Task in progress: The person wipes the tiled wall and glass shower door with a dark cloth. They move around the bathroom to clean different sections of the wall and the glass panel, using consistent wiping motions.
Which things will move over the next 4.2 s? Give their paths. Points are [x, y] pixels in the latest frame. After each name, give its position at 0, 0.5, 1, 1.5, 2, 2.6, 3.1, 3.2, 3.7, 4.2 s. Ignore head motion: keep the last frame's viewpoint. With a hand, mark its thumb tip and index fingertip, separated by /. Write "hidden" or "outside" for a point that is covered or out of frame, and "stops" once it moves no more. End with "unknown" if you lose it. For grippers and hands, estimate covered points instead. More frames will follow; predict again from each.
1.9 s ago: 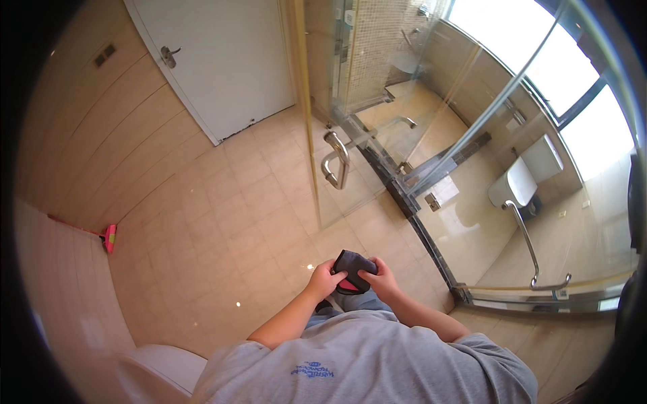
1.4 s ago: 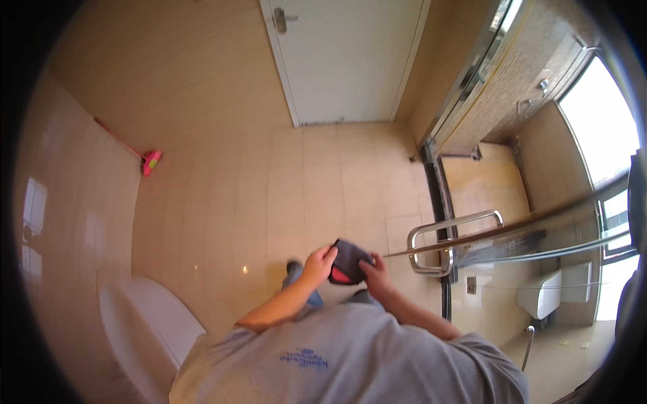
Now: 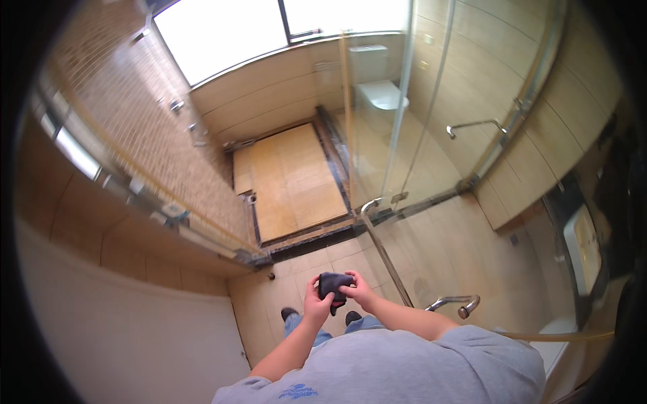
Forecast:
dark gray cleaning cloth: [335, 289] [371, 239] [447, 301] [532, 266] [565, 284] [568, 282] [567, 284] [573, 297] [531, 222] [511, 195]
left hand: [333, 294]/[320, 277] [364, 237]/[370, 211] [430, 299]/[461, 293] [479, 211]/[495, 173] [491, 215]/[508, 182] [493, 207]/[508, 175] [469, 172]/[478, 140] [458, 159]/[464, 125] [452, 162]/[461, 131] [455, 163]/[463, 134]
right hand: [340, 287]/[345, 273] [383, 246]/[399, 248] [455, 329]/[466, 303] [497, 255]/[537, 258] [545, 266]/[572, 280] [549, 261]/[577, 281] [542, 266]/[571, 275] [555, 274]/[581, 294] [502, 211]/[532, 208] [482, 190]/[506, 179]

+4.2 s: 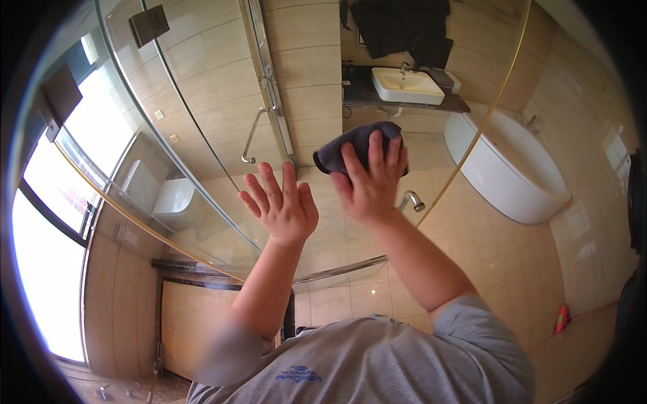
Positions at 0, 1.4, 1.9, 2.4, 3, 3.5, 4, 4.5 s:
dark gray cleaning cloth: [360, 148] [433, 151] [363, 185] [388, 186] [393, 176] [430, 122] [355, 143] [322, 162]
left hand: [300, 186]/[281, 161] [302, 192]/[276, 172] [305, 201]/[279, 184] [313, 214]/[292, 199] [317, 217]/[298, 202] [250, 194]/[214, 175] [250, 190]/[212, 172] unknown
right hand: [338, 173]/[345, 145] [409, 168]/[429, 148] [342, 202]/[347, 183] [364, 198]/[383, 182] [365, 191]/[388, 172] [401, 138]/[430, 114] [335, 170]/[346, 138] [299, 185]/[308, 157]

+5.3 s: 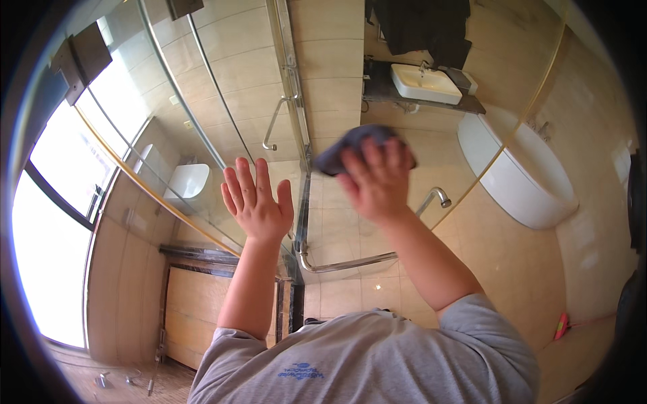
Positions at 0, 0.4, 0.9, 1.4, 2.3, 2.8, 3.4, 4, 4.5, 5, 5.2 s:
dark gray cleaning cloth: [364, 150] [364, 145] [431, 148] [410, 134] [356, 168] [416, 169] [423, 174] [425, 182] [397, 186] [349, 215] [403, 199]
left hand: [284, 182]/[256, 159] [282, 193]/[249, 173] [290, 198]/[265, 178] [284, 197]/[266, 175] [281, 195]/[266, 173] [291, 214]/[273, 197] [287, 214]/[267, 197] [285, 213]/[265, 196] [292, 214]/[271, 197] [288, 218]/[260, 204] [301, 221]/[269, 209]
right hand: [343, 173]/[347, 146] [329, 169]/[352, 143] [404, 158]/[440, 143] [378, 156]/[409, 129] [331, 183]/[357, 161] [388, 176]/[422, 164] [397, 181]/[431, 171] [398, 187]/[429, 178] [372, 200]/[391, 184] [332, 227]/[334, 217] [379, 212]/[393, 197]

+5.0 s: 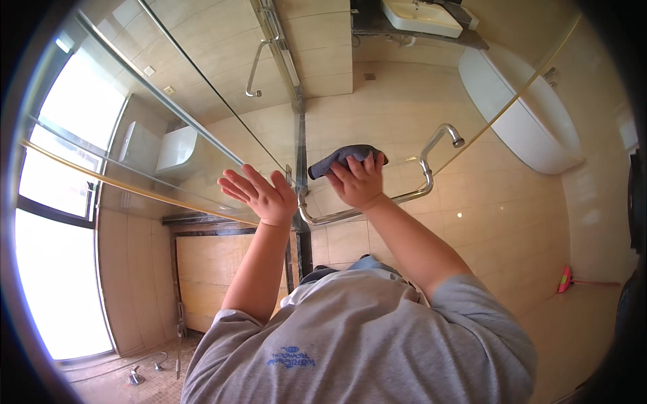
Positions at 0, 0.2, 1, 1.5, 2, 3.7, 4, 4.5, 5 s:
dark gray cleaning cloth: [347, 160] [407, 139] [428, 129] [405, 90] [318, 112] [311, 80] [297, 98] [267, 126] [274, 148]
left hand: [278, 173]/[244, 164] [293, 174]/[254, 168] [294, 173]/[258, 169] [300, 174]/[265, 169] [294, 185]/[268, 168] [242, 159]/[204, 147] [244, 160]/[214, 144] [234, 163]/[211, 146] [227, 169]/[189, 156]
right hand: [330, 175]/[331, 164] [381, 155]/[396, 138] [400, 139]/[432, 124] [372, 116]/[394, 85] [298, 140]/[303, 109] [276, 117]/[301, 81] [278, 132]/[286, 99] [251, 154]/[248, 131] [253, 172]/[253, 153]

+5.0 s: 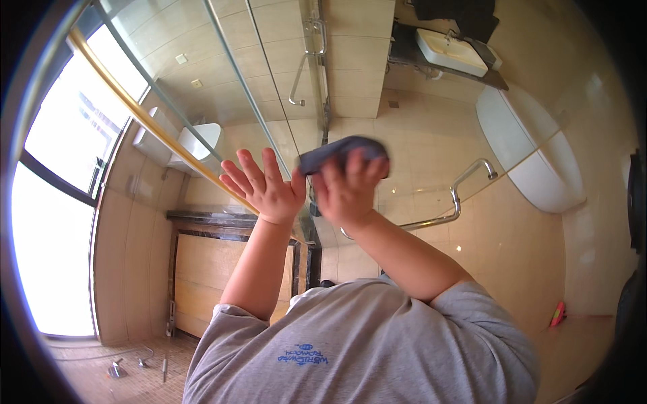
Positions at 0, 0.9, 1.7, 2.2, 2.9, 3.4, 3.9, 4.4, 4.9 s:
dark gray cleaning cloth: [344, 158] [405, 162] [426, 165] [421, 167] [415, 106] [372, 84] [273, 132] [257, 137] [294, 132]
left hand: [297, 169]/[261, 145] [308, 189]/[284, 174] [307, 188]/[283, 173] [306, 192]/[284, 178] [278, 167]/[242, 148] [275, 163]/[242, 144] [255, 195]/[238, 175] [303, 133]/[244, 127] [343, 140]/[310, 108]
right hand: [316, 178]/[321, 159] [373, 175]/[392, 157] [394, 172]/[429, 163] [392, 179]/[412, 165] [380, 127]/[417, 98] [335, 119]/[357, 82] [264, 176]/[256, 136] [368, 146]/[372, 110] [360, 152]/[356, 119]

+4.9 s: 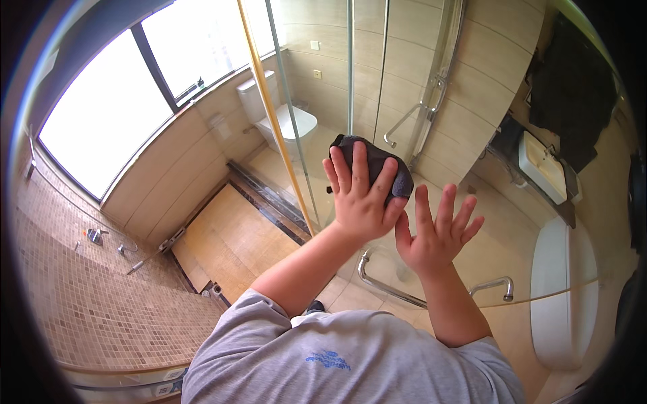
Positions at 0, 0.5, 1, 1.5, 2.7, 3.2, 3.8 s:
dark gray cleaning cloth: [370, 168] [334, 156] [331, 170] [316, 174] [328, 212] [320, 214] [390, 254]
left hand: [403, 196]/[392, 157] [363, 166]/[322, 134] [363, 183]/[327, 151] [350, 189]/[312, 158] [353, 223]/[323, 198] [335, 215]/[305, 199] [402, 274]/[404, 253]
right hand: [410, 213]/[420, 186] [409, 210]/[420, 185] [408, 215]/[423, 192] [395, 229]/[411, 213] [390, 229]/[403, 212] [389, 229]/[400, 210] [407, 281]/[425, 270]

